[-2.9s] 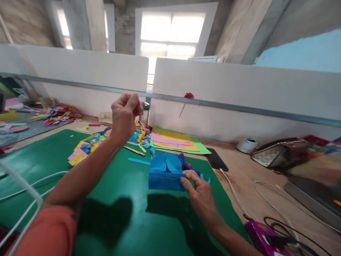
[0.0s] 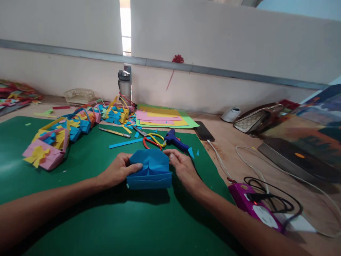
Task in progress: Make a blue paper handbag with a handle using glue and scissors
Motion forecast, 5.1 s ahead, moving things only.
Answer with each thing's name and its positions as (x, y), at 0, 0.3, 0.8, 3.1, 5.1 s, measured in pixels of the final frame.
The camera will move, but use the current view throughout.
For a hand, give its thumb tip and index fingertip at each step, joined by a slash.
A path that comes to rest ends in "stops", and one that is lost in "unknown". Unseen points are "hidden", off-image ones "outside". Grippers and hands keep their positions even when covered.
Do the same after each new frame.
blue folded paper handbag: (149, 169) (150, 172) (150, 172) (137, 169) (139, 173)
dark blue hot glue gun: (176, 141) (176, 141) (176, 141) (183, 163) hidden
left hand: (145, 165)/(142, 169) (146, 167)/(142, 172) (145, 166)/(141, 174) (140, 148)/(127, 159) (141, 152)/(131, 164)
right hand: (171, 150)/(163, 153) (168, 167)/(169, 165) (165, 167)/(168, 175) (177, 174)/(176, 177) unknown

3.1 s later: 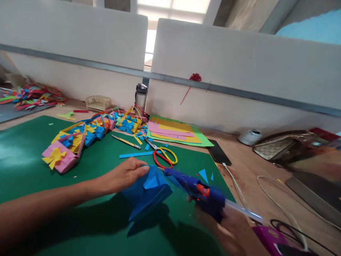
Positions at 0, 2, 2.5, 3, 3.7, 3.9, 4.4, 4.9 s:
blue folded paper handbag: (148, 191) (150, 195) (151, 196) (152, 197) (160, 231) (158, 222) (158, 209) (158, 212)
dark blue hot glue gun: (200, 193) hidden hidden (211, 183) (186, 160) (188, 162) (192, 166) (192, 166)
long blue paper strip: (136, 154) (136, 154) (136, 154) (136, 154) (136, 154) (136, 154) (136, 157) (133, 135)
left hand: (153, 167)/(138, 176) (154, 171)/(142, 183) (154, 172)/(141, 184) (155, 171)/(140, 180) (159, 193)/(151, 206) (156, 188)/(149, 201) (155, 186)/(147, 200) (155, 184)/(148, 198)

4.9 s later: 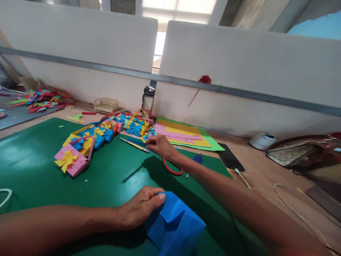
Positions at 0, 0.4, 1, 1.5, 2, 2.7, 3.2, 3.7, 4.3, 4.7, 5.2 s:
blue folded paper handbag: (174, 224) (181, 228) (177, 253) (175, 248) (178, 249) (177, 247) outside (174, 248) (172, 245) (175, 247) (173, 243)
long blue paper strip: (143, 139) (173, 160) (197, 183) (204, 187) (225, 199) (211, 193) (232, 206) (219, 179) (226, 181) (222, 178) (220, 178)
left hand: (169, 194)/(162, 207) (168, 200)/(171, 220) (167, 209)/(170, 224) (166, 208)/(165, 225) (167, 209)/(158, 226) (165, 209)/(157, 226) (172, 214)/(160, 233) (172, 208)/(174, 222) (169, 207)/(164, 196) (167, 210)/(164, 204) (167, 210)/(169, 210)
right hand: (148, 147)/(148, 148) (167, 150)/(173, 158) (184, 195)/(176, 176) (182, 192)/(177, 187) (188, 205)/(183, 193) (189, 204)/(182, 188) (178, 211)/(174, 206) (186, 190)/(187, 201) (191, 191)/(190, 201) (189, 194)/(190, 205) (188, 197)/(189, 208)

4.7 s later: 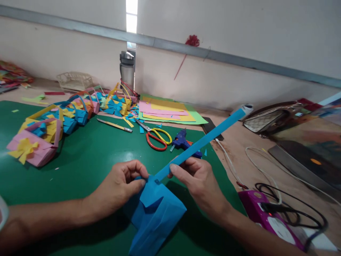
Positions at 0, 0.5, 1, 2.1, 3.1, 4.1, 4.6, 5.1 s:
blue folded paper handbag: (155, 213) (153, 209) (154, 211) (156, 210) (153, 210) (155, 214) (156, 215) (161, 217)
long blue paper strip: (200, 144) (201, 144) (195, 143) (193, 145) (187, 146) (186, 146) (189, 143) (172, 148)
left hand: (148, 182)/(145, 177) (148, 182)/(150, 181) (153, 179)/(152, 181) (151, 180)/(151, 180) (152, 183)/(152, 180) (152, 186)/(153, 176) (157, 189)/(153, 194) (158, 188)/(157, 194)
right hand: (169, 164)/(170, 174) (168, 167)/(169, 177) (165, 169)/(167, 179) (165, 166)/(166, 176) (162, 170)/(165, 178) (158, 181)/(162, 188) (159, 180)/(164, 190) (157, 177)/(163, 185)

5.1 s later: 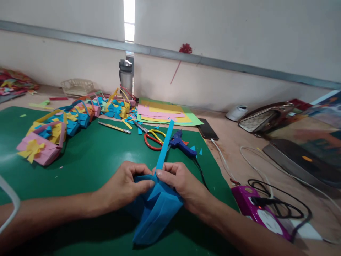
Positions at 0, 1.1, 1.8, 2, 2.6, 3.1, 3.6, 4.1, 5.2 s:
blue folded paper handbag: (155, 206) (155, 204) (156, 196) (157, 194) stops
long blue paper strip: (166, 146) (147, 161) hidden hidden hidden hidden hidden hidden hidden
left hand: (153, 182)/(152, 187) (152, 180)/(153, 187) (155, 174)/(157, 177) (157, 171)/(157, 179) stops
right hand: (152, 171)/(158, 179) (157, 177)/(164, 178) (161, 175)/(159, 187) (163, 174)/(162, 184) (167, 170)/(168, 183) (166, 171)/(164, 179) (168, 173)/(166, 181) (172, 174)/(170, 185) (174, 174)/(168, 183)

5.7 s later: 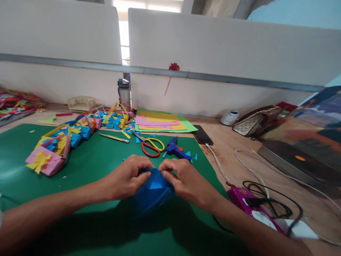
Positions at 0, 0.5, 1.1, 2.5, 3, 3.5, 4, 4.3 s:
blue folded paper handbag: (152, 191) (153, 174) (154, 185) (153, 152) (146, 182) (152, 220) (152, 201) (150, 196)
long blue paper strip: (125, 161) (121, 175) hidden (130, 137) (140, 144) (152, 165) (153, 159) (155, 156)
left hand: (153, 171)/(153, 178) (149, 161)/(147, 162) (154, 172)/(146, 180) (147, 143)/(141, 145) (146, 168)/(141, 170) (155, 195)/(142, 191) (151, 183)/(151, 182) (153, 174)/(152, 173)
right hand: (164, 171)/(160, 178) (169, 159)/(169, 167) (165, 165)/(165, 171) (169, 151)/(174, 158) (168, 153)/(162, 151) (152, 178)/(152, 174) (159, 176)/(160, 177) (158, 171)/(159, 172)

